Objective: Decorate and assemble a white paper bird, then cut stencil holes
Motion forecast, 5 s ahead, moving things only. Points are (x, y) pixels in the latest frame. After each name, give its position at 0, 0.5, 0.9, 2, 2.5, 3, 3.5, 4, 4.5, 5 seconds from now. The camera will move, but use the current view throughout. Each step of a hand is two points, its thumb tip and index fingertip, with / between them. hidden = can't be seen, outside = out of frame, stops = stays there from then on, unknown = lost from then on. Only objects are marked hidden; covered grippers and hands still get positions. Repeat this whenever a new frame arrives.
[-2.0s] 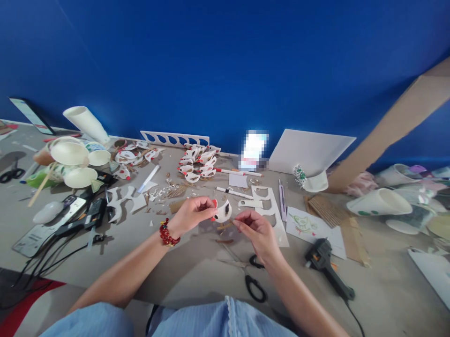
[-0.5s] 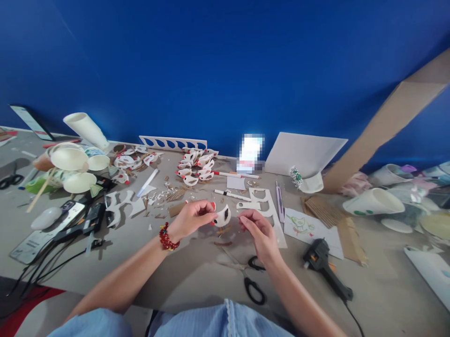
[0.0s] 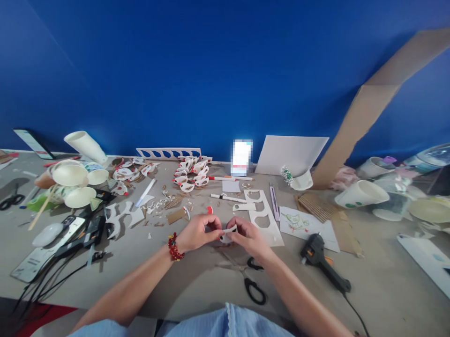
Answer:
white paper bird: (228, 234) (241, 220) (238, 224) (236, 224) stops
left hand: (225, 231)/(220, 233) (228, 230)/(225, 229) (226, 230)/(224, 230) (222, 229)/(224, 225) (223, 231)/(225, 224) (227, 232)/(229, 235) (225, 230)/(226, 231) (221, 228)/(223, 226) stops
right hand: (228, 232)/(230, 233) (246, 219)/(248, 222) (244, 224)/(243, 225) (242, 226)/(242, 226) (242, 226)/(242, 225) stops

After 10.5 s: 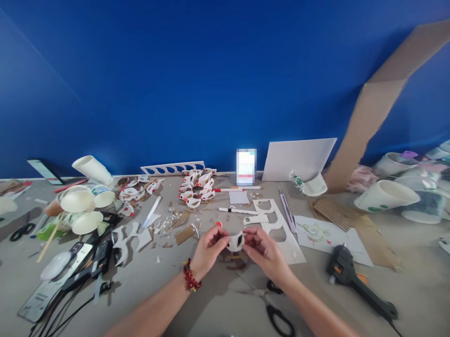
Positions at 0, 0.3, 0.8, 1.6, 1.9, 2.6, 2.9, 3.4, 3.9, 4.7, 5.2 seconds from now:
white paper bird: (236, 242) (235, 244) (236, 245) (235, 262) (234, 270) (240, 241) (240, 246) (252, 238) (238, 247) (230, 240) (232, 240)
left hand: (230, 237)/(228, 242) (230, 238)/(229, 240) (231, 242)/(231, 242) (232, 259)/(234, 257) (232, 263)/(234, 264) (231, 244)/(232, 243) (235, 247)/(232, 250) (236, 252)/(234, 242) (231, 242)/(232, 241) (222, 233)/(224, 231) (240, 260)/(239, 259)
right hand: (245, 245)/(244, 234) (244, 247)/(244, 234) (245, 249)/(244, 235) (248, 251)/(241, 244) (244, 265)/(237, 250) (251, 245)/(250, 232) (248, 246)/(244, 241) (258, 234)/(257, 237) (245, 246)/(243, 247) (248, 248)/(246, 248) (251, 264)/(245, 267)

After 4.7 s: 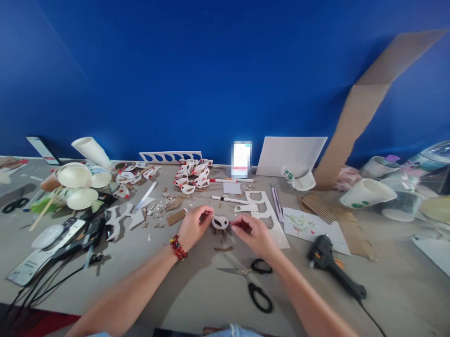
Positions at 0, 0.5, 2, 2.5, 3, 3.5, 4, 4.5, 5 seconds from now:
white paper bird: (220, 222) (221, 222) (221, 222) (221, 222) (221, 222) (221, 222) (225, 218) (225, 212) (219, 208)
black hot glue gun: (329, 260) (329, 260) (357, 251) (259, 223) (264, 223) (258, 226) (262, 223) (258, 232) (252, 241)
thin brown cardboard strip: (224, 249) hidden (217, 222) (211, 221) hidden hidden hidden hidden hidden
left hand: (213, 215)/(215, 214) (227, 238)/(227, 238) (216, 216)/(215, 217) (213, 212)/(209, 215) (219, 237)/(216, 236) (211, 223)/(219, 215) (218, 223)/(219, 216) (213, 216)/(217, 210) (210, 214)/(214, 209)
right hand: (236, 229)/(234, 230) (238, 244)/(231, 246) (361, 263)/(363, 245) (248, 235)/(246, 237) (252, 231)/(251, 232) (250, 233)/(246, 235) (249, 231)/(248, 231) (245, 240)/(246, 235) (246, 246)/(247, 241)

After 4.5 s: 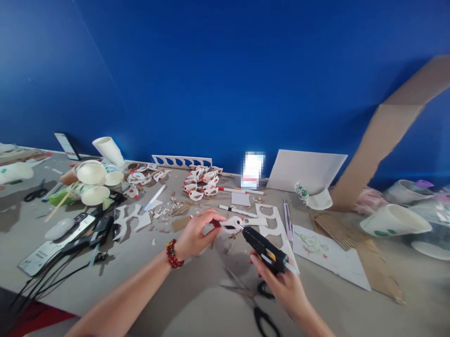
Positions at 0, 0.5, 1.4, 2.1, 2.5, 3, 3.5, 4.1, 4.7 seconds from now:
black hot glue gun: (266, 250) (258, 256) (256, 255) (255, 255) (255, 255) (256, 254) (263, 249) stops

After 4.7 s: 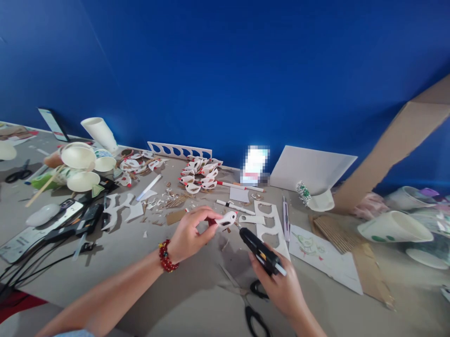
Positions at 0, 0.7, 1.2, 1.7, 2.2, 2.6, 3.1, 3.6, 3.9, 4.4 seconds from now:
white paper bird: (227, 220) (223, 216) (222, 212) (219, 210) (208, 199) (210, 201) (211, 202) (222, 217) (229, 225) (229, 227)
black hot glue gun: (261, 251) (286, 263) (319, 287) (316, 284) stops
thin brown cardboard strip: hidden (208, 237) (208, 237) (208, 237) hidden hidden hidden (240, 242) (241, 238) (234, 237)
left hand: (214, 224)/(222, 219) (213, 219)/(217, 214) (213, 217)/(215, 211) (210, 213)/(211, 207) (201, 203)/(202, 198) (202, 205)/(204, 200) (202, 205)/(205, 200) (213, 219)/(216, 214) (218, 226)/(222, 221) (219, 227)/(223, 222)
right hand: (253, 256)/(255, 254) (270, 261)/(269, 259) (324, 303)/(326, 285) (284, 277)/(282, 267) (212, 233)/(211, 230) (219, 243)/(211, 238) (214, 247)/(210, 249) (252, 234)/(251, 233) (252, 235)/(253, 233) (246, 235)/(248, 234)

